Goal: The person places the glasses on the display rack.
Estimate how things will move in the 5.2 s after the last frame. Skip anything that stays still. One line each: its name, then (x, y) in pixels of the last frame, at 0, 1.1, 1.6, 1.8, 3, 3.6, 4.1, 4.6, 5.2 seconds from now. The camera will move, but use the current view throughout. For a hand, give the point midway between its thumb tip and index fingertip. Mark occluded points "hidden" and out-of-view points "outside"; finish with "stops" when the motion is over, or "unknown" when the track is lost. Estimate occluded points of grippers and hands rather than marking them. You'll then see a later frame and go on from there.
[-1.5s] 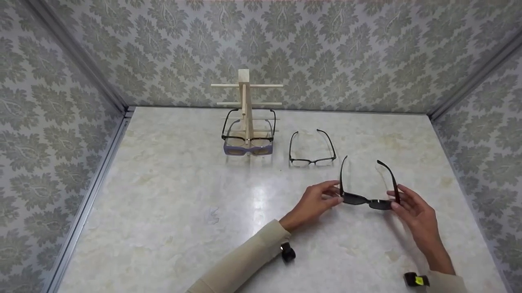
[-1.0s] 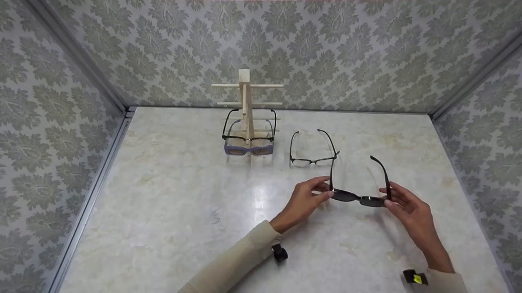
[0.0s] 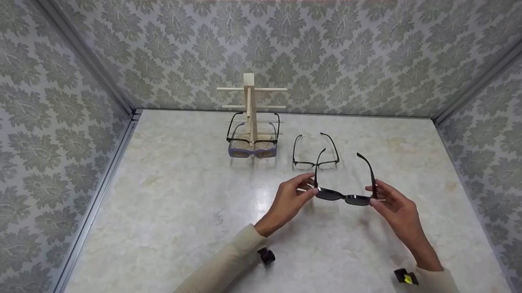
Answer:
black sunglasses: (343, 196) (317, 189) (306, 188) (302, 188) (290, 188) (276, 182) (263, 169) (258, 155) (254, 145)
left hand: (312, 180) (285, 174) (273, 173) (268, 173) (253, 174) (237, 170) (224, 158) (221, 144) (219, 132)
right hand: (366, 189) (340, 181) (330, 179) (326, 179) (317, 176) (303, 168) (291, 154) (285, 142) (281, 134)

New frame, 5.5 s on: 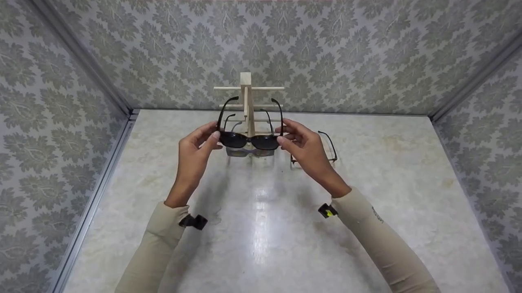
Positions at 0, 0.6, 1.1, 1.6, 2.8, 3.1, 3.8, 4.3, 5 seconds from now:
black sunglasses: (249, 139) (248, 131) (248, 127) stops
left hand: (215, 126) (214, 118) (215, 115) (214, 114) (209, 122) (210, 133) (216, 156) (234, 165) (259, 170)
right hand: (276, 128) (273, 120) (272, 117) (271, 116) (282, 122) (289, 131) (309, 149) (328, 156) (340, 167)

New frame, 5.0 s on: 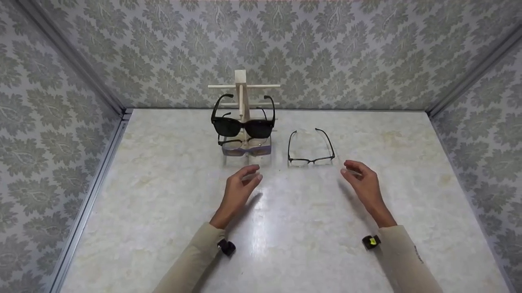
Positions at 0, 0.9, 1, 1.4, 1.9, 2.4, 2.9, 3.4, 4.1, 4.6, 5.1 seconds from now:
left hand: (256, 169) (282, 162) (283, 161) (285, 159) (287, 157) (288, 156) (288, 157) (287, 158) (287, 156) (288, 152) (284, 148)
right hand: (338, 164) (332, 162) (331, 161) (329, 158) (328, 154) (327, 154) (327, 154) (328, 157) (333, 158) (339, 154) (340, 149)

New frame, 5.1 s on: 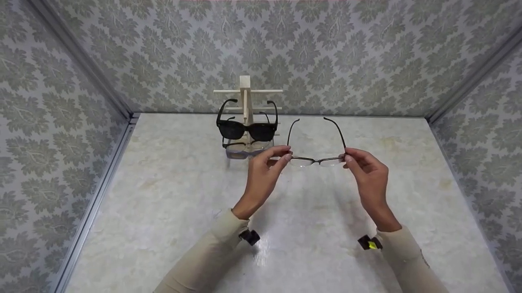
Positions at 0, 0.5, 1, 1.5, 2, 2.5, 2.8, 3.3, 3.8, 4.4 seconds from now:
thin half-rim clear glasses: (316, 160) (313, 155) (305, 146) (296, 141) (284, 134) (272, 128) (263, 126) (252, 123) (248, 118) (246, 113)
left hand: (286, 151) (280, 145) (272, 137) (260, 133) (247, 126) (234, 120) (226, 118) (216, 112) (214, 106) (212, 102)
right hand: (340, 152) (338, 146) (332, 136) (324, 128) (312, 122) (300, 117) (293, 115) (281, 112) (275, 108) (271, 106)

